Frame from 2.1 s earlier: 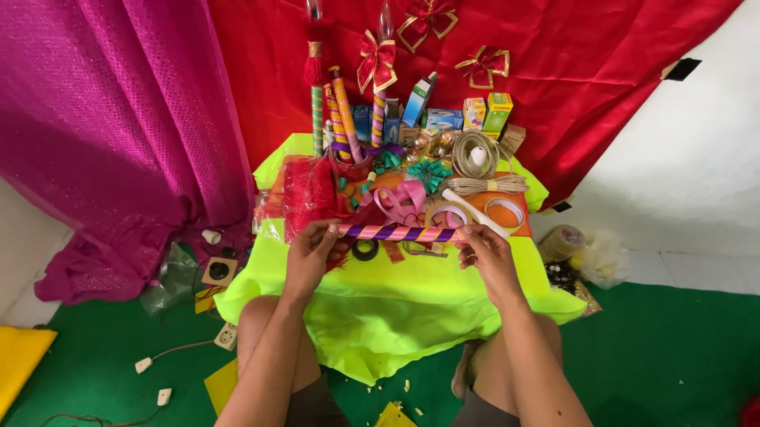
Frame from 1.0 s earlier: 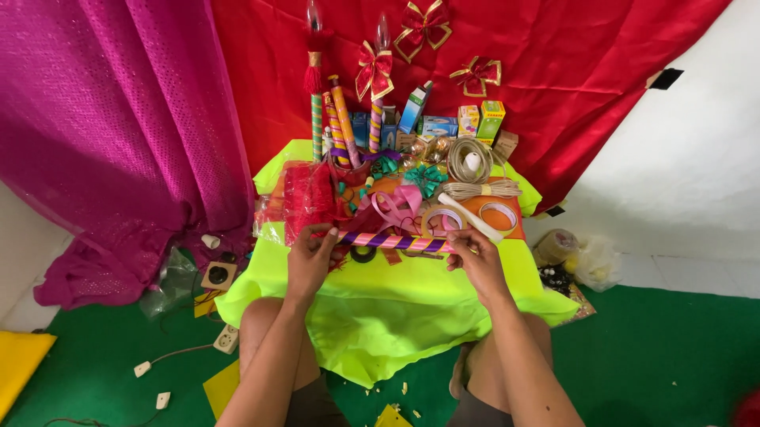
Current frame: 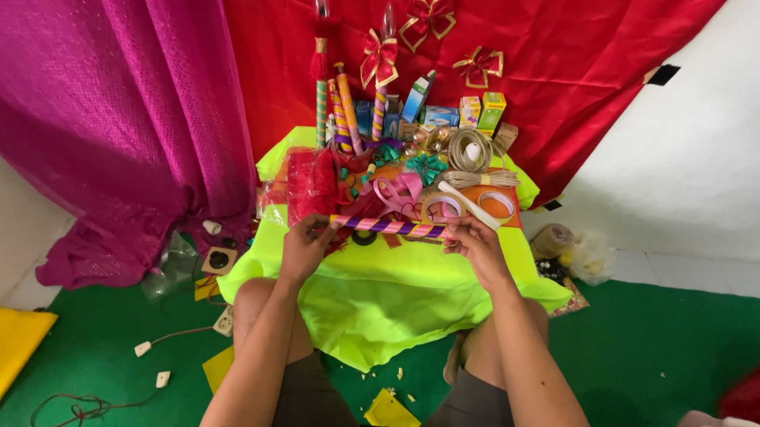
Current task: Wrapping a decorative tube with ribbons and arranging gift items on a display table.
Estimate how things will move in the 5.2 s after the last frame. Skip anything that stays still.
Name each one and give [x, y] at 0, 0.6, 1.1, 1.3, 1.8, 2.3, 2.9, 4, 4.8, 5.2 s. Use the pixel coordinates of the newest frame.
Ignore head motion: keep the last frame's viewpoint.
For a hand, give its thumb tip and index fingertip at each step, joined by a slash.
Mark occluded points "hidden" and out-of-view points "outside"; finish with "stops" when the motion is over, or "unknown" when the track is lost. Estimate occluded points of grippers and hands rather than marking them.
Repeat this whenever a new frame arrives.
pink and purple ribbon-wrapped tube: [391, 227] [386, 224] [378, 198] [369, 186] [364, 181] [360, 183] [359, 180] [360, 174] stops
left hand: [336, 224]/[332, 223] [331, 217]/[322, 213] [371, 207]/[367, 202] [408, 193]/[408, 182] [413, 198]/[406, 180] [409, 196]/[401, 186] [408, 191]/[396, 182] [409, 198]/[390, 178] [412, 207]/[386, 182] [411, 210]/[387, 184]
right hand: [451, 229]/[449, 222] [448, 234]/[446, 220] [440, 218]/[440, 208] [431, 207]/[435, 198] [421, 199]/[424, 192] [421, 200]/[422, 190] [420, 202]/[421, 197] [420, 196]/[423, 194] [418, 201]/[418, 193] [417, 202]/[416, 195]

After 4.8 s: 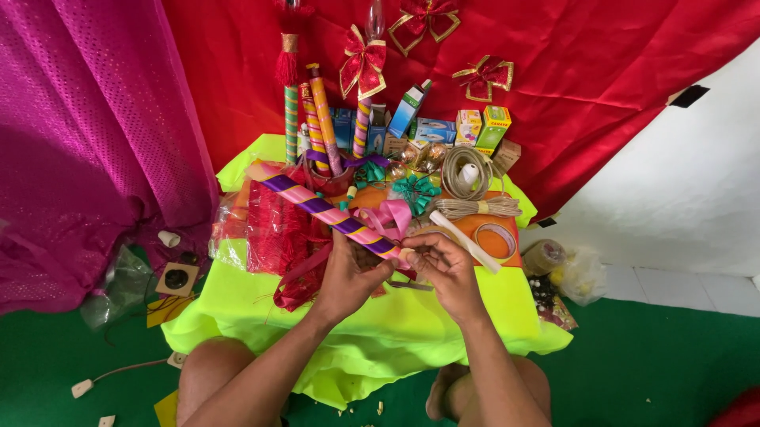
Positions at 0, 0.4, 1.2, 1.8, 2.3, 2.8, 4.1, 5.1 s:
left hand: [398, 263]/[368, 227] [398, 265]/[368, 230] [404, 267]/[377, 235] [403, 265]/[378, 231] [398, 272]/[373, 238] [407, 273]/[377, 237] [412, 264]/[380, 234] [411, 277]/[379, 237]

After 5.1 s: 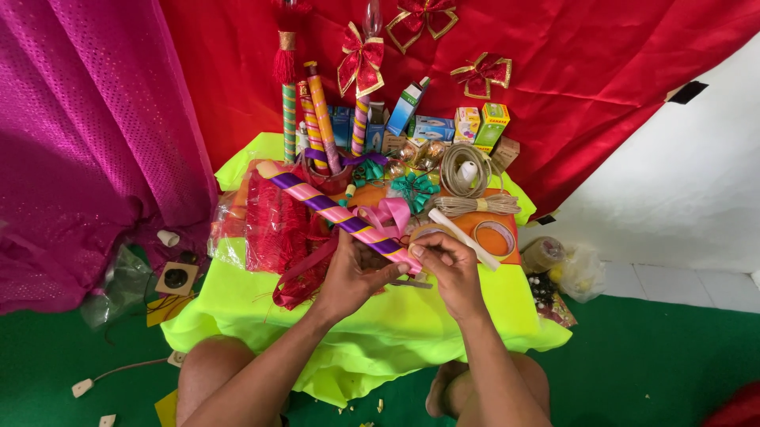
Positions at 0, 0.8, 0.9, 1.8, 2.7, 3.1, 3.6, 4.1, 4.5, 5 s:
left hand: [410, 275]/[378, 235] [397, 266]/[370, 228] [396, 270]/[372, 232] [394, 272]/[374, 235] [393, 252]/[381, 231] [397, 254]/[385, 233] [402, 253]/[390, 232] [408, 268]/[390, 236] [402, 271]/[385, 239] [403, 271]/[389, 232]
right hand: [414, 249]/[412, 245] [402, 258]/[398, 240] [403, 259]/[401, 240] [404, 257]/[405, 246] [410, 249]/[412, 236] [410, 247]/[413, 239] [408, 253]/[410, 246] [407, 254]/[410, 245] [403, 256]/[408, 246] [398, 262]/[406, 244]

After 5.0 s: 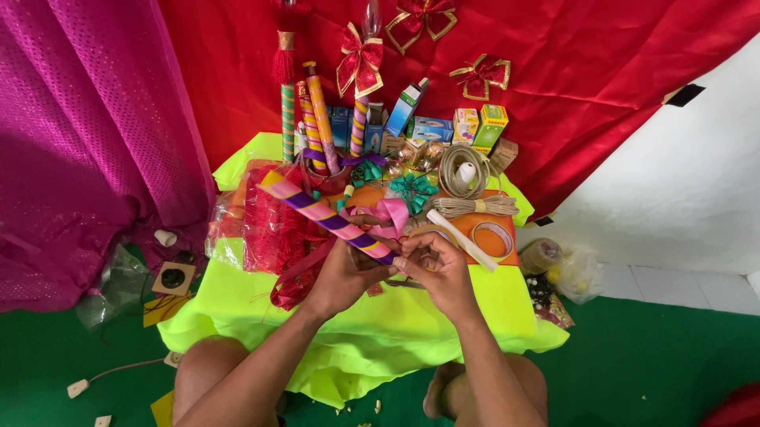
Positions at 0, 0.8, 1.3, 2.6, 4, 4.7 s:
pink and purple ribbon-wrapped tube: [334, 223] [327, 220] [317, 218] [358, 233] [396, 227] [396, 228]
left hand: [401, 271]/[387, 233] [390, 255]/[368, 219] [399, 259]/[376, 213] [364, 245]/[364, 222] [318, 214]/[347, 227] [311, 219]/[315, 214]
right hand: [396, 263]/[404, 245] [397, 243]/[390, 233] [399, 250]/[397, 235] [423, 243]/[417, 242] [475, 222]/[464, 242] [478, 222]/[463, 246]

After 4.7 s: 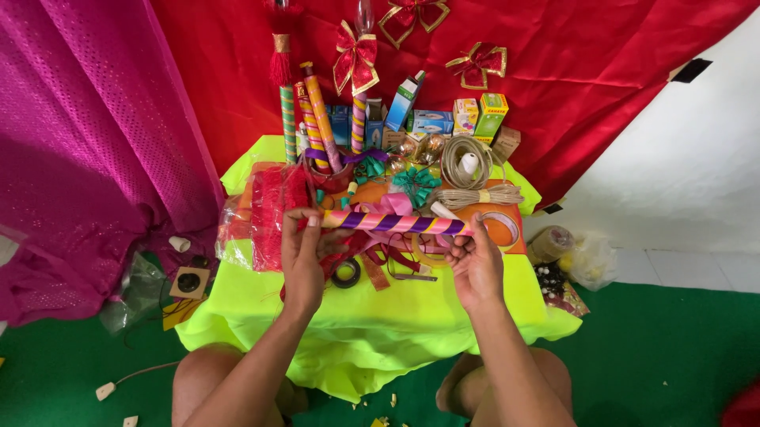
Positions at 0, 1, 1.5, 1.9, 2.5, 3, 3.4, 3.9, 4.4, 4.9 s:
left hand: [311, 219]/[315, 214] [331, 228]/[321, 224] [322, 224]/[317, 220] [318, 221]/[319, 218] [314, 220]/[315, 226] [313, 217]/[314, 210] [313, 219]/[307, 213] [320, 219]/[315, 211] [318, 223]/[313, 211] [318, 230]/[313, 211]
right hand: [478, 213]/[464, 238] [477, 214]/[465, 237] [470, 214]/[458, 235] [474, 213]/[460, 232] [485, 214]/[464, 232] [476, 217]/[465, 228] [462, 219]/[457, 214] [460, 224]/[459, 209] [452, 226]/[455, 214] [465, 222]/[458, 214]

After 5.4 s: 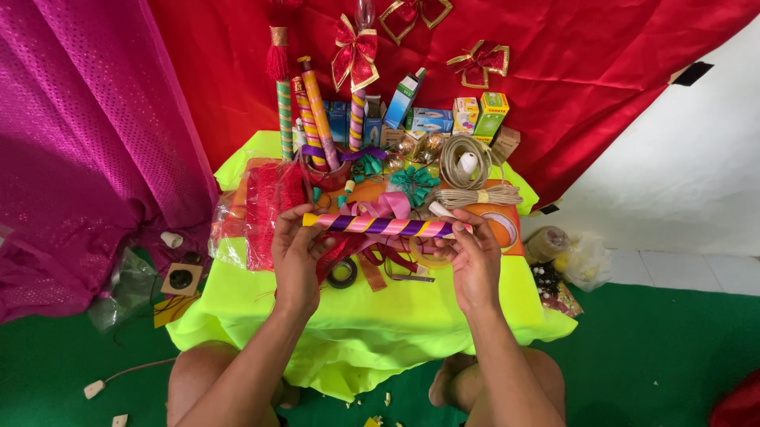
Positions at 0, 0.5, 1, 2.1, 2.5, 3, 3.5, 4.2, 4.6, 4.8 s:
left hand: [316, 227]/[309, 209] [315, 227]/[308, 208] [315, 226]/[308, 207] [308, 219]/[300, 206] [315, 221]/[307, 208] [316, 219]/[309, 211] [306, 208]/[305, 213] [303, 207]/[309, 228] [311, 209]/[310, 240] [315, 211]/[316, 248]
right hand: [456, 225]/[456, 213] [448, 237]/[455, 212] [445, 244]/[453, 212] [445, 235]/[449, 211] [451, 230]/[455, 215] [448, 229]/[456, 213] [462, 220]/[455, 209] [467, 221]/[456, 222] [470, 222]/[458, 236] [468, 222]/[456, 241]

